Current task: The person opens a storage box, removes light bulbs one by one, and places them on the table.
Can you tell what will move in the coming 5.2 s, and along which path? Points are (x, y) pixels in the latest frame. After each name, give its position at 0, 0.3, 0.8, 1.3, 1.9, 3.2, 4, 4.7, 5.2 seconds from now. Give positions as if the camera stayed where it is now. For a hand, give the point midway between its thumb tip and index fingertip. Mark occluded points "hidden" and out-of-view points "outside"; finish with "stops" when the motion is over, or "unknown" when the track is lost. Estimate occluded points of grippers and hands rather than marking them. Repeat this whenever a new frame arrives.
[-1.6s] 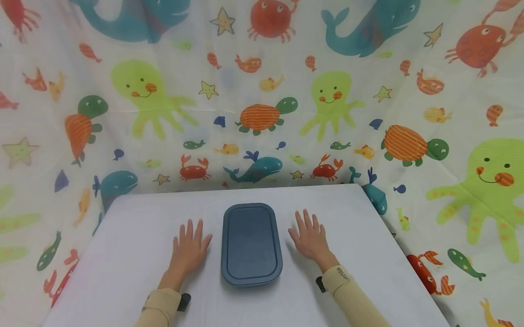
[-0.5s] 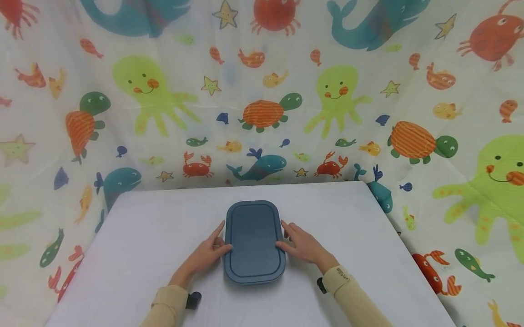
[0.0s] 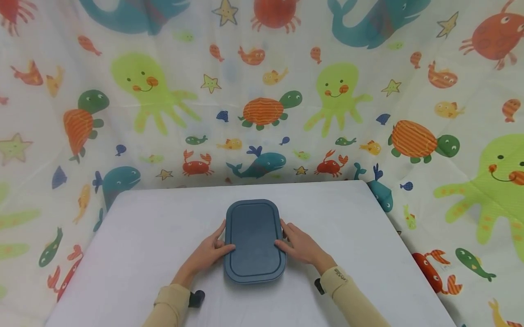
blue box lid: (255, 239) (254, 239) (250, 237) (242, 235) (212, 239) (163, 256) (165, 268) stops
left hand: (225, 234) (225, 235) (221, 232) (212, 230) (183, 236) (133, 255) (136, 265) (138, 262) (160, 236)
right hand: (272, 232) (272, 232) (269, 229) (260, 223) (232, 228) (184, 248) (186, 270) (188, 271) (194, 245)

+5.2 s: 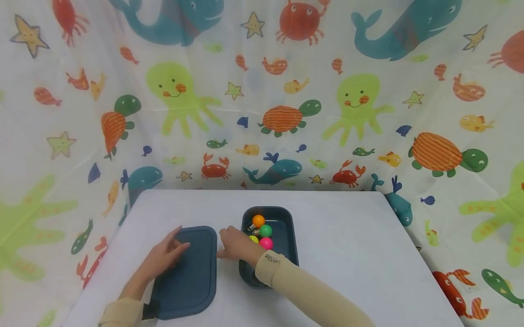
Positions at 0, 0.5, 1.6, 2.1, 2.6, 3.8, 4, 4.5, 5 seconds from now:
green light bulb: (264, 232) (264, 232) (264, 232) (263, 230) (263, 231) (280, 205) (293, 200) (310, 214) (311, 216)
left hand: (180, 237) (222, 237) (243, 242) (242, 242) (243, 243) (240, 238) stops
right hand: (213, 249) (233, 218) (261, 225) (259, 228) (259, 232) (278, 207) (291, 203) (309, 218) (311, 220)

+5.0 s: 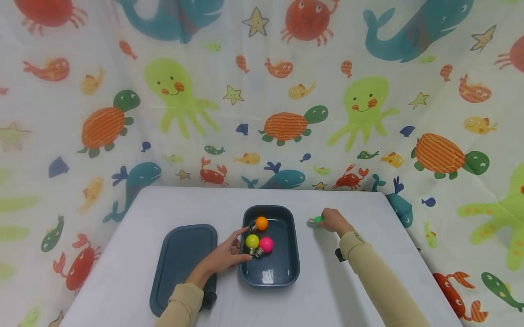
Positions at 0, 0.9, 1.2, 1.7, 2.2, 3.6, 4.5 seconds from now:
right hand: (317, 224) (314, 222) (315, 221) (302, 206) (273, 205) (253, 223) (253, 225)

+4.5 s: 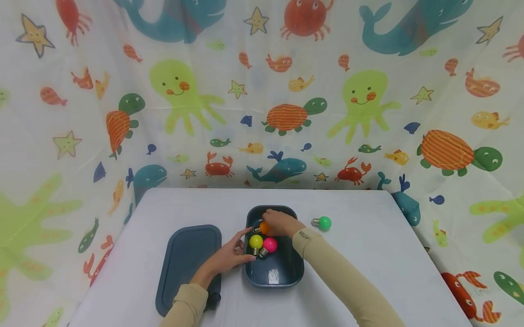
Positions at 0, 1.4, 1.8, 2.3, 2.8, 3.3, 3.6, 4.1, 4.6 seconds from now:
orange light bulb: (264, 228) (285, 212) (298, 209) (315, 212) (325, 223) (327, 234) (327, 237) stops
right hand: (260, 231) (283, 214) (295, 212) (313, 215) (322, 226) (325, 237) (325, 241) (325, 242) (326, 238)

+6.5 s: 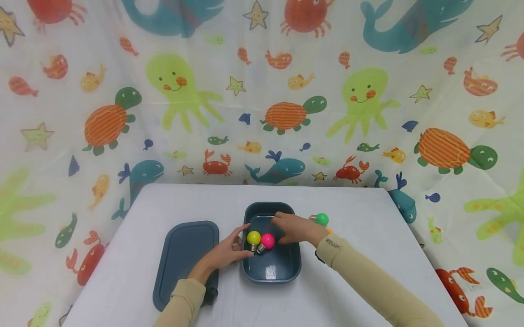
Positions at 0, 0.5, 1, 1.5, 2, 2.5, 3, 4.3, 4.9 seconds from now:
pink light bulb: (267, 242) (268, 244) (267, 246) (268, 245) (275, 240) (285, 232) (305, 223) (326, 252) (326, 253)
right hand: (270, 236) (264, 245) (265, 247) (266, 247) (272, 243) (282, 235) (303, 227) (327, 258) (329, 259)

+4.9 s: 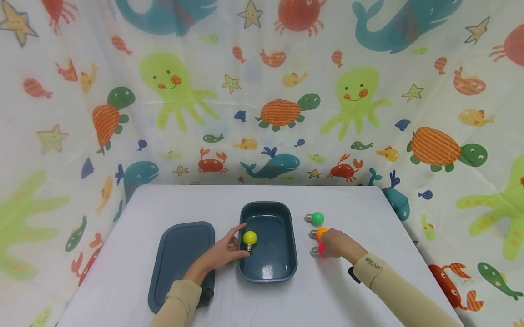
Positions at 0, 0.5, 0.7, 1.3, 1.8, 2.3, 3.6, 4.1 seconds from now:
right hand: (323, 256) (313, 234) (298, 222) (262, 229) (249, 236) (246, 239) stops

